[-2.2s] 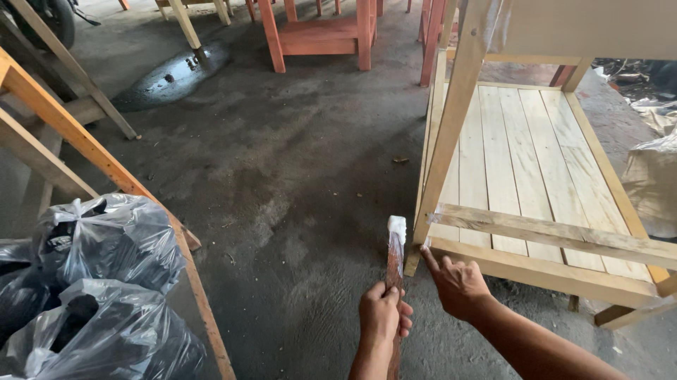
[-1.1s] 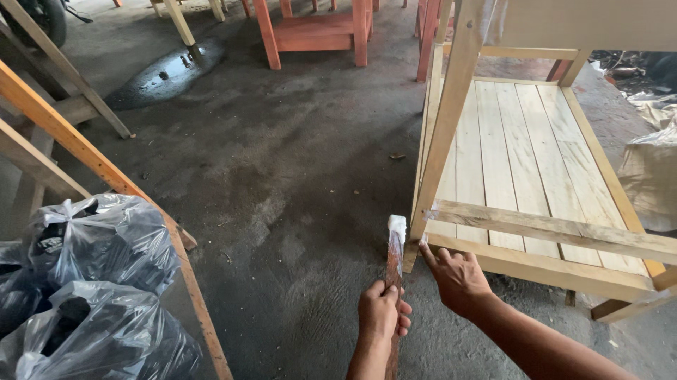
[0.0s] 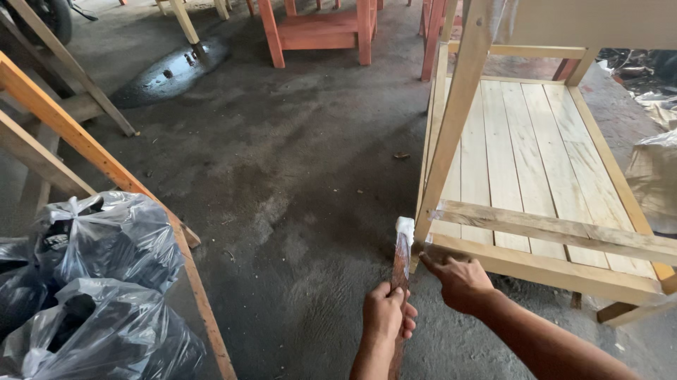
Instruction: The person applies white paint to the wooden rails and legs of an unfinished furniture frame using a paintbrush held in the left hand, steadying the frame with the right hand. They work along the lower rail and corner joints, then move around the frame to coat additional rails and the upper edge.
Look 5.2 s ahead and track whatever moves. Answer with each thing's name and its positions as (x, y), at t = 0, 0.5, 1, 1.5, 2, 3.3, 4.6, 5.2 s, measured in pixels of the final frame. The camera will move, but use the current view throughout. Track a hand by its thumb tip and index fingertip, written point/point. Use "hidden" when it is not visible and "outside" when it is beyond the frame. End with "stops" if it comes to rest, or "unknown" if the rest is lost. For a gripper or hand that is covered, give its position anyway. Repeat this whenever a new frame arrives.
right hand: (451, 284)/(428, 255) (421, 254)/(403, 245) (417, 261)/(408, 240) (413, 258)/(406, 235) (426, 271)/(425, 228) (446, 267)/(432, 243) (455, 282)/(424, 253) (457, 286)/(430, 253)

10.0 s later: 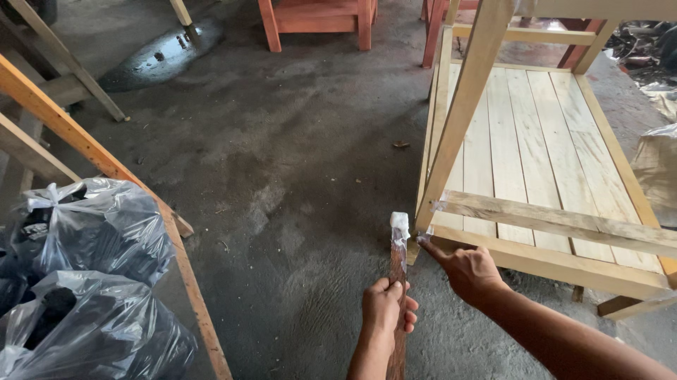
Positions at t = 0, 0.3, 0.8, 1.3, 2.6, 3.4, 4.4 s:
right hand: (453, 265)/(424, 237) (455, 269)/(425, 240) (454, 272)/(426, 250) (452, 273)/(423, 245) (431, 258)/(433, 222) (457, 280)/(425, 242) (458, 267)/(426, 244)

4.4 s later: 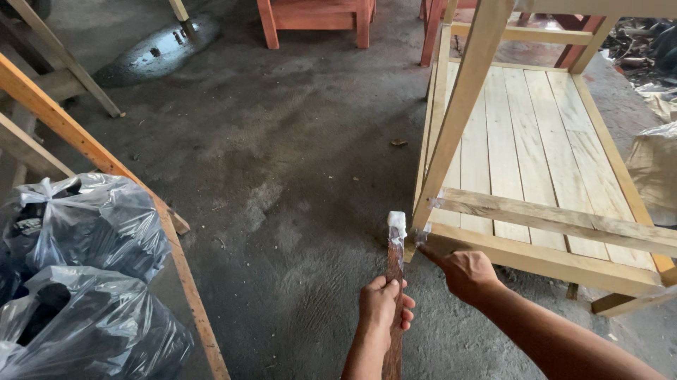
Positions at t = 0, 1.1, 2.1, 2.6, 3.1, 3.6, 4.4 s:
right hand: (454, 266)/(423, 243) (454, 268)/(425, 247) (423, 269)/(414, 237) (432, 274)/(435, 262) (423, 271)/(422, 257) (427, 280)/(430, 258) (423, 279)/(423, 258)

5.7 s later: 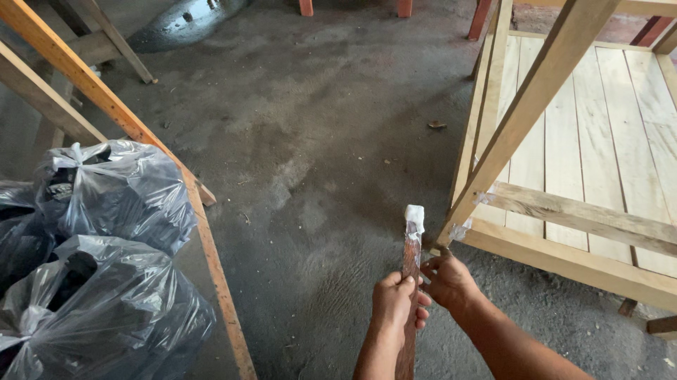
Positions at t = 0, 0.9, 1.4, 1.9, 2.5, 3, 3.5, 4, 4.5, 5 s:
wooden stick with white-coated tip: (411, 268) (411, 269) (414, 267) (415, 267) (422, 264) (426, 265) (462, 232) (503, 216) (507, 221) (515, 226)
left hand: (411, 276)/(421, 282) (410, 277)/(421, 282) (413, 275)/(423, 280) (414, 277)/(425, 282) (420, 275)/(428, 279) (419, 278)/(427, 288) (453, 244)/(460, 252) (497, 228)/(507, 238) (499, 232)/(508, 242) (504, 236)/(513, 246)
right hand: (432, 253)/(431, 242) (429, 264)/(428, 253) (444, 279)/(447, 245) (435, 255)/(427, 244) (467, 274)/(459, 253) (482, 265)/(459, 207) (534, 241)/(546, 196) (548, 243)/(555, 204) (561, 264)/(565, 209) (568, 243)/(553, 192)

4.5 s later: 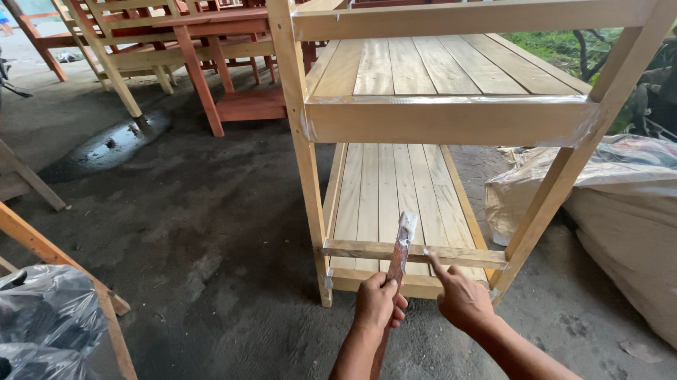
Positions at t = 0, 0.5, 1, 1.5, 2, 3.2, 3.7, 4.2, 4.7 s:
wooden stick with white-coated tip: (397, 269) (403, 271) (402, 275) (401, 274) (403, 274) (404, 276) (405, 277) stops
left hand: (393, 279)/(402, 286) (398, 282)/(407, 288) (398, 285)/(405, 291) (396, 284)/(405, 289) (400, 283)/(407, 290) (400, 285)/(408, 294) stops
right hand: (446, 294)/(435, 250) (443, 276)/(423, 239) (442, 254)/(425, 225) (437, 271)/(436, 246) (437, 277)/(431, 242) (449, 286)/(441, 243) (440, 300)/(444, 252) (451, 299)/(439, 254) (437, 298)/(437, 253)

